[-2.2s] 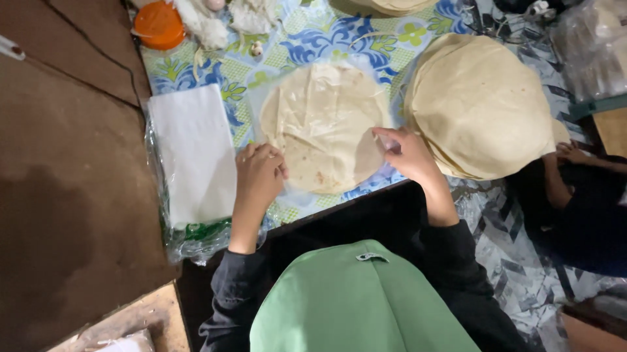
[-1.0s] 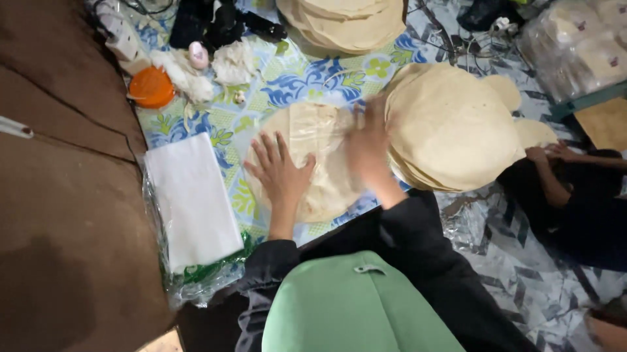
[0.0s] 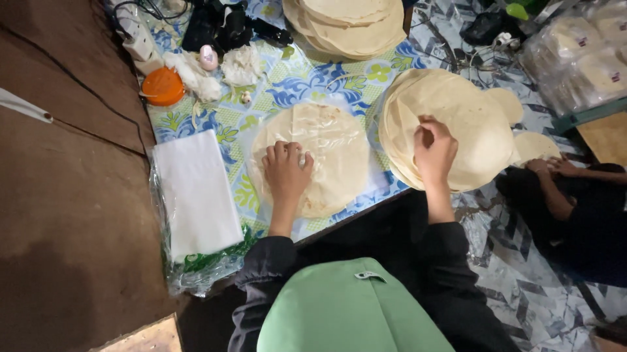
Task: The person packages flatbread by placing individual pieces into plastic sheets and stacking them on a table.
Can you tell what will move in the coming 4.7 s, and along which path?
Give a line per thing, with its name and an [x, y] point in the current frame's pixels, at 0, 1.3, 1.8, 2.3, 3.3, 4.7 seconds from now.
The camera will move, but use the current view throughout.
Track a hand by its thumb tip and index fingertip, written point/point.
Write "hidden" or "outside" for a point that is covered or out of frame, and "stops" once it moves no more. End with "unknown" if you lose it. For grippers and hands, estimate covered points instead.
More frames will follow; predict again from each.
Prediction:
round flatbread: [455, 129] [526, 123] [330, 265] [298, 163] [291, 169] [291, 169]
clear plastic sheet: hidden hidden hidden hidden [192, 186] [199, 199]
left hand: [308, 154]/[299, 149] [305, 177]/[288, 159] [302, 235]/[304, 222] [266, 187]/[260, 194] [228, 208]/[201, 201] [247, 225]/[231, 211]
right hand: [420, 128]/[421, 122] [573, 132]/[562, 120] [399, 251]/[386, 253] [348, 144]/[347, 144] [307, 176]/[303, 157] [257, 220]/[250, 208]

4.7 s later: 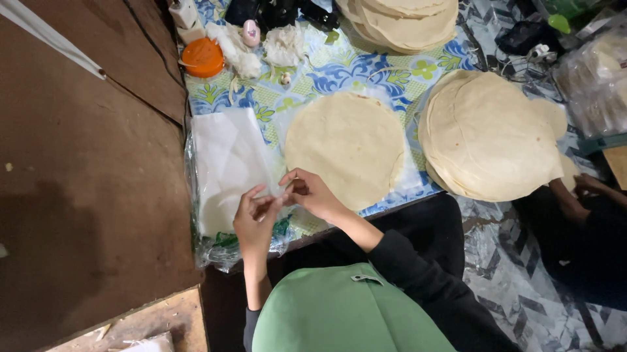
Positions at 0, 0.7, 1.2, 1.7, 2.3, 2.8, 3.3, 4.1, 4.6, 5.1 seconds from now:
clear plastic sheet: [235, 168] [287, 152] [343, 120] [337, 131] [334, 146] [336, 146] stops
left hand: [278, 201]/[264, 185] [294, 196]/[290, 186] [265, 189]/[261, 185] [308, 164]/[300, 174] [294, 195]/[288, 188] [322, 168]/[318, 153] [349, 172]/[310, 133] [357, 191]/[345, 166] [364, 203]/[359, 179] [364, 202]/[359, 178]
right hand: [288, 198]/[282, 185] [291, 171]/[281, 164] [399, 127]/[394, 115] [397, 143]/[404, 122] [396, 171]/[404, 146] [357, 161]/[352, 133] [397, 127]/[401, 104] [450, 112]/[455, 108] [457, 108]/[462, 106] [464, 115]/[473, 102]

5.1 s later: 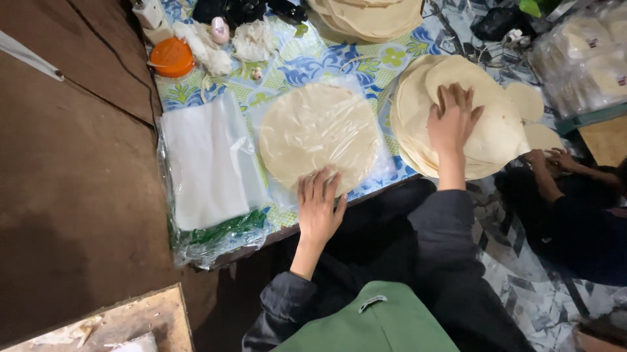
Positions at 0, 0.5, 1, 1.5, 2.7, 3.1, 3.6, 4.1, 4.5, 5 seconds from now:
round flatbread: [475, 112] [563, 138] [341, 261] [304, 141] [300, 141] [305, 147] stops
clear plastic sheet: hidden hidden hidden hidden [210, 158] [221, 144] [233, 158] [220, 183] [213, 180] [255, 166]
left hand: [344, 197]/[337, 173] [341, 194]/[329, 176] [314, 229]/[312, 200] [267, 162]/[268, 162] [258, 171]/[242, 160] [254, 184]/[245, 175] [237, 194]/[213, 189] [216, 225]/[192, 211] [250, 206]/[243, 191] [263, 202]/[249, 192]
right hand: [439, 104]/[447, 89] outside/[617, 125] [410, 238]/[389, 233] [361, 136]/[363, 140] [356, 141]/[373, 123] [322, 162]/[318, 154] [299, 182]/[293, 172] [300, 182]/[292, 172] [253, 204]/[247, 194] [269, 188]/[273, 189]

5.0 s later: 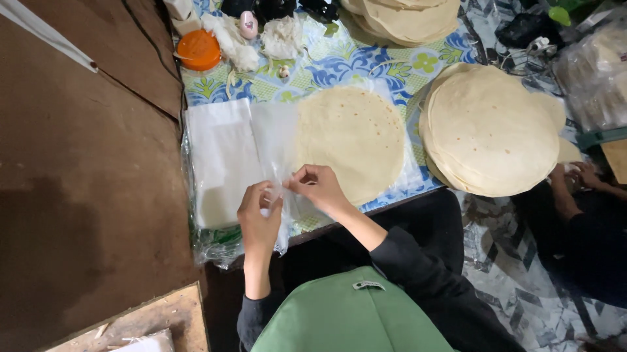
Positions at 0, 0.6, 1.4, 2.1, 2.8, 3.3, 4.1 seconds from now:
clear plastic sheet: [277, 161] [257, 166] [285, 147] [326, 184] [339, 137] [338, 135] [338, 121]
clear plastic sheet: hidden hidden [226, 169] [229, 185] stops
left hand: [283, 197]/[270, 187] [283, 188]/[269, 187] [284, 184]/[267, 164] [334, 189]/[304, 139] [297, 152]/[280, 140] [296, 163]/[270, 144] [297, 175]/[298, 141]
right hand: [289, 184]/[293, 186] [287, 184]/[287, 187] [297, 156]/[293, 153] [356, 183]/[345, 176] [389, 124]/[395, 101] [392, 140]/[399, 111] [395, 130]/[394, 102]

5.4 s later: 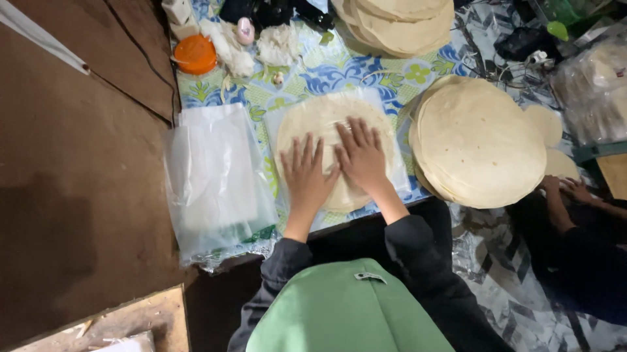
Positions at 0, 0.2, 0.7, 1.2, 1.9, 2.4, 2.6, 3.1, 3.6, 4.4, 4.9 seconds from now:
round flatbread: [481, 141] [481, 141] [481, 141] [481, 141] [481, 141] [486, 138] [493, 136] [494, 143] [501, 135] [622, 166] [509, 210]
left hand: [335, 164]/[322, 138] [344, 170]/[316, 137] [345, 170]/[317, 137] [344, 171]/[316, 138] [346, 170]/[318, 138] [347, 171]/[320, 138] [347, 170]/[321, 137] [463, 176]/[453, 140] [450, 169]/[451, 142] [460, 174]/[455, 142] [491, 220]/[502, 170]
right hand: [339, 145]/[340, 122] [361, 138]/[365, 115] [442, 142]/[449, 121] [430, 145]/[437, 131] [430, 153]/[441, 132] [436, 153]/[440, 140] [451, 143]/[455, 140] [451, 147]/[450, 138] [458, 138]/[464, 124] outside unknown

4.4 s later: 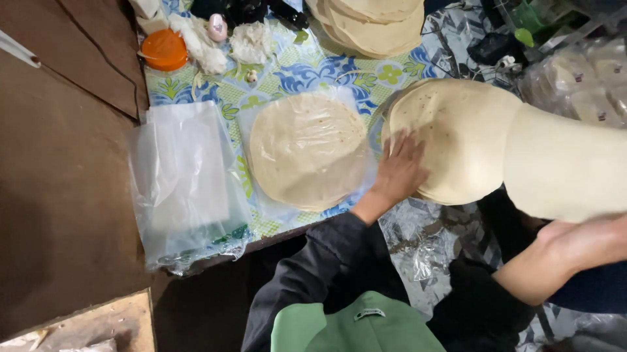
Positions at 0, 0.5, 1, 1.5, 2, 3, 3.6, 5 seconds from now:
round flatbread: [568, 166] [470, 205] [323, 262] [310, 155] [305, 151] stops
clear plastic sheet: [188, 188] [188, 188] [188, 188] [188, 188] [188, 188] [188, 163] [187, 164] [292, 167]
left hand: [424, 171]/[420, 140] [443, 220]/[457, 169] [309, 253]/[323, 212] [263, 153]/[261, 157] [257, 148]/[257, 153] [225, 183]/[203, 172] [210, 185]/[203, 177] [293, 186]/[295, 175]

